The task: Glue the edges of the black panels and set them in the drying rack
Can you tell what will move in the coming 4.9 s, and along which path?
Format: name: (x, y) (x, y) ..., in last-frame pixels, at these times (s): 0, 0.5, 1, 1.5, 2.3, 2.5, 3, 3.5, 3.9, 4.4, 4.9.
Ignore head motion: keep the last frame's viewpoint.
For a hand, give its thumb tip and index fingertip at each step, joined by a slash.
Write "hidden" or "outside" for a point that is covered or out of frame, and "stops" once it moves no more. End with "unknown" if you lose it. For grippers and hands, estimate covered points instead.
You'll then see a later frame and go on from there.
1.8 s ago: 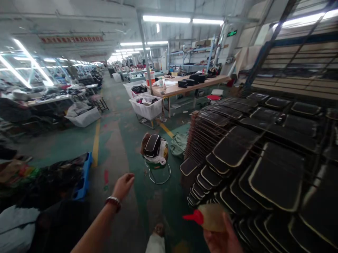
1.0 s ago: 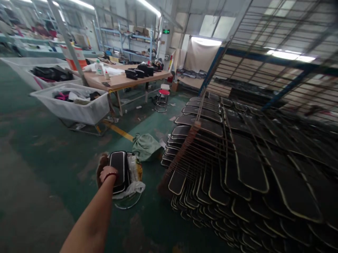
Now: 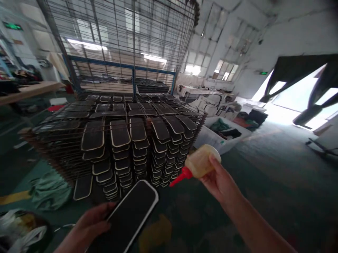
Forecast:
glue bottle with red nozzle: (201, 162) (278, 174) (295, 173) (280, 167) (276, 167) (271, 165) (270, 174) (281, 172) (287, 181) (274, 177) (269, 187)
black panel with white edging: (126, 219) (219, 246) (235, 239) (222, 222) (213, 203) (216, 200) (222, 208) (226, 225) (224, 234) (225, 224) (224, 223)
left hand: (112, 225)/(119, 211) (195, 237)/(205, 217) (212, 228)/(218, 212) (202, 214)/(210, 207) (201, 199)/(201, 188) (208, 202)/(204, 192) (214, 205)/(205, 191) (211, 222)/(209, 207) (206, 226)/(207, 211) (214, 218)/(206, 200) (215, 211)/(202, 196)
right hand: (208, 155)/(201, 154) (294, 167)/(269, 163) (313, 168)/(281, 159) (293, 162)/(271, 155) (287, 160)/(269, 157) (282, 159)/(267, 158) (281, 168)/(266, 168) (292, 166)/(276, 162) (299, 176)/(280, 169) (283, 172)/(271, 170) (279, 182)/(266, 181)

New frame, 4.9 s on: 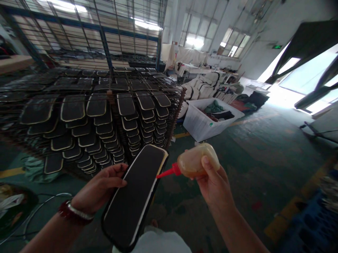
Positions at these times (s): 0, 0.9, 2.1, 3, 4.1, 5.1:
glue bottle with red nozzle: (196, 161) (191, 183) (193, 183) (172, 177) (211, 146) (212, 150)
black panel with white edging: (135, 195) (140, 180) (141, 169) (147, 157) (147, 180) (147, 186)
left hand: (130, 184)/(131, 171) (135, 174)/(135, 164) (133, 173)/(131, 163) (155, 175)/(156, 167) (136, 184)/(145, 163) (142, 186)/(148, 172)
right hand: (203, 156)/(199, 156) (199, 181)/(193, 166) (201, 187)/(200, 171) (182, 168)/(169, 163) (221, 139)/(212, 134) (221, 146)/(216, 145)

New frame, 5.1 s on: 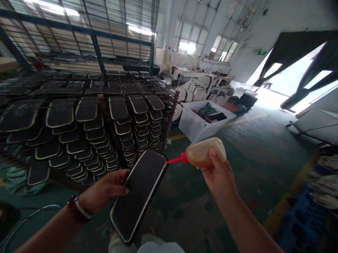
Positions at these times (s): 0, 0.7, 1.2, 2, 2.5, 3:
glue bottle with red nozzle: (204, 153) (196, 168) (192, 181) (194, 187) (181, 157) (182, 158)
black panel with white edging: (139, 194) (141, 198) (140, 197) (138, 182) (151, 185) (154, 180)
left hand: (133, 194)/(140, 179) (136, 195)/(141, 181) (138, 188)/(141, 176) (133, 176)/(135, 170) (147, 183)/(147, 173) (148, 187)/(153, 169)
right hand: (212, 149)/(207, 148) (202, 164)/(198, 158) (200, 178)/(195, 167) (203, 187)/(200, 172) (187, 154)/(186, 153) (186, 154)/(185, 148)

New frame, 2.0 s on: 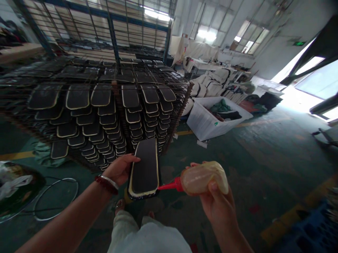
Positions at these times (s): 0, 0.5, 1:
glue bottle with red nozzle: (201, 179) (189, 149) (191, 150)
black panel with white edging: (145, 167) (157, 172) (160, 167)
left hand: (141, 161)/(142, 156) (153, 169)/(154, 161) (155, 173)/(160, 157)
right hand: (212, 180)/(209, 166) (196, 147)/(195, 146) (196, 146)/(195, 140)

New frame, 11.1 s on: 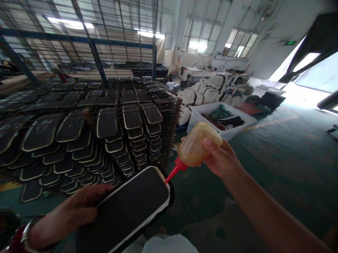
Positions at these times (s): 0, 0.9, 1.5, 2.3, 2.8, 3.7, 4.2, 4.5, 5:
glue bottle with red nozzle: (196, 146) (190, 150) (184, 161) (178, 184) (180, 186) (180, 193) (168, 188) (152, 202) (176, 184)
black panel with white edging: (126, 212) (122, 207) (128, 204) (131, 194) (128, 192) (113, 189) (106, 187) (120, 177) (137, 185)
left hand: (103, 218)/(124, 194) (109, 221)/(122, 193) (118, 212)/(126, 190) (123, 201)/(128, 184) (121, 201)/(122, 187) unknown
right hand: (204, 138)/(197, 136) (195, 143)/(193, 143) (188, 155)/(186, 154) (182, 179)/(178, 171) (185, 186)/(186, 169) (182, 201)/(187, 176) (173, 183)/(168, 179) (159, 191)/(153, 187) (179, 172)/(168, 170)

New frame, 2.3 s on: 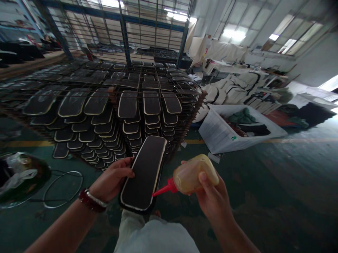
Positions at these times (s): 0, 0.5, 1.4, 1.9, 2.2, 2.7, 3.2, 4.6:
glue bottle with red nozzle: (193, 176) (197, 178) (195, 185) (180, 177) (163, 185) (189, 176) (190, 169) (211, 154)
black panel with white edging: (144, 173) (140, 170) (128, 165) (121, 161) (134, 156) (148, 167) (149, 176) (141, 191)
left hand: (137, 177)/(142, 163) (134, 176)/(136, 165) unknown
right hand: (200, 172)/(195, 163) (205, 179)/(205, 163) (197, 193)/(204, 171) (186, 174)/(181, 169) (173, 177)/(164, 173) (196, 165)/(182, 160) (198, 157)/(187, 154) (220, 149)/(213, 148)

